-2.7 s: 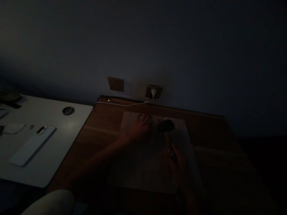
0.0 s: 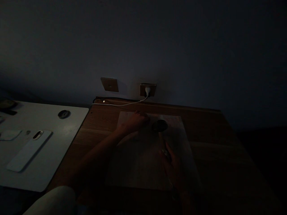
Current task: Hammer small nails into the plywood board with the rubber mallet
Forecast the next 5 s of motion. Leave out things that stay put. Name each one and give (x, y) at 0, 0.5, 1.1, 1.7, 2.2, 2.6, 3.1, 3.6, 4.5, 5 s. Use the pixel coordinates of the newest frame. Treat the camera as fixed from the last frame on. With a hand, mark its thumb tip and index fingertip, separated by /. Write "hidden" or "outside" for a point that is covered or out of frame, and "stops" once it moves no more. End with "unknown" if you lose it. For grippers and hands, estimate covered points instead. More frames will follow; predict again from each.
black rubber mallet with pale handle: (164, 146) (163, 141) (162, 140) (158, 137) (157, 139) (169, 144) (170, 147) (168, 145) (163, 139) (164, 140)
left hand: (146, 121)/(146, 123) (145, 121)/(148, 122) (145, 122)/(149, 120) (144, 121)/(149, 116) (143, 123)/(147, 119) (144, 149)/(145, 148) (151, 122)/(154, 122) (151, 122)/(153, 122) (149, 124)/(154, 114) (147, 124)/(150, 118)
right hand: (160, 149)/(162, 141) (158, 145)/(161, 136) (157, 143)/(161, 135) (154, 140)/(157, 132) (153, 142)/(157, 134) (162, 144)/(168, 139) (165, 147)/(169, 141) (163, 146)/(166, 139) (158, 140)/(161, 133) (159, 142)/(162, 134)

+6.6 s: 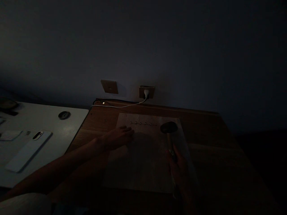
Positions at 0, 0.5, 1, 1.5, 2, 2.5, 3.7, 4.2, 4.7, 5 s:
black rubber mallet with pale handle: (171, 149) (172, 149) (172, 148) (171, 148) (171, 147) (167, 143) (183, 154) (182, 154) (181, 154) (180, 151)
left hand: (129, 139)/(129, 141) (153, 124)/(158, 124) (155, 124)/(157, 124) (155, 124)/(157, 124) (154, 125)/(157, 124) (150, 125)/(154, 114) (159, 154)/(157, 153) (159, 127)/(164, 127) (161, 125)/(163, 125) (161, 125)/(163, 125)
right hand: (166, 149)/(171, 144) (167, 149)/(170, 144) (168, 149)/(172, 143) (167, 149)/(170, 143) (167, 147)/(169, 141) (162, 144)/(167, 136) (178, 153)/(180, 147) stops

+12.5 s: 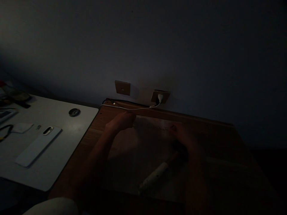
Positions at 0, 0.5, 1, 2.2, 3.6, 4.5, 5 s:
left hand: (129, 123)/(133, 123) (133, 124)/(135, 123) (138, 121)/(140, 124) (138, 122)/(143, 122) (140, 124)/(143, 128) (139, 124)/(143, 125) (140, 124)/(142, 128)
right hand: (170, 129)/(169, 130) (167, 129)/(164, 129) (164, 128)/(160, 128) (155, 127)/(150, 126) (151, 128)/(147, 125) (152, 130)/(150, 124) (154, 130)/(151, 123)

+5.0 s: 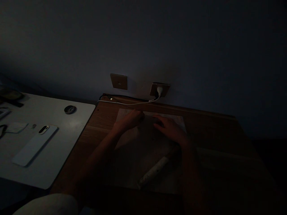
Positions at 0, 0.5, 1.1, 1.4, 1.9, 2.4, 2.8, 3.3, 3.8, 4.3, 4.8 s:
black rubber mallet with pale handle: (169, 156) (169, 156) (169, 156) (169, 156) (169, 156) (169, 156) (148, 158) (121, 151) (160, 166) (183, 174) (181, 169)
plywood board: (149, 150) (149, 150) (149, 150) (149, 150) (149, 150) (149, 151) (127, 154) (106, 147) (137, 164) (158, 169) (157, 164)
left hand: (139, 120)/(142, 123) (141, 118)/(142, 118) (146, 133)/(153, 132) (150, 126)/(154, 121) (122, 136)/(124, 128) (116, 151)/(116, 141) (89, 150)/(92, 142) (68, 141)/(70, 137) (99, 159)/(103, 152) (115, 164)/(119, 156) (144, 157)/(148, 152)
right hand: (154, 125)/(150, 118) (154, 125)/(151, 117) (156, 124)/(152, 117) (160, 122)/(156, 115) (190, 120)/(189, 111) (191, 160)/(193, 151) (171, 162)/(173, 151) (144, 161)/(146, 150) (182, 175)/(183, 165) (209, 185)/(207, 178) (208, 183)/(207, 177)

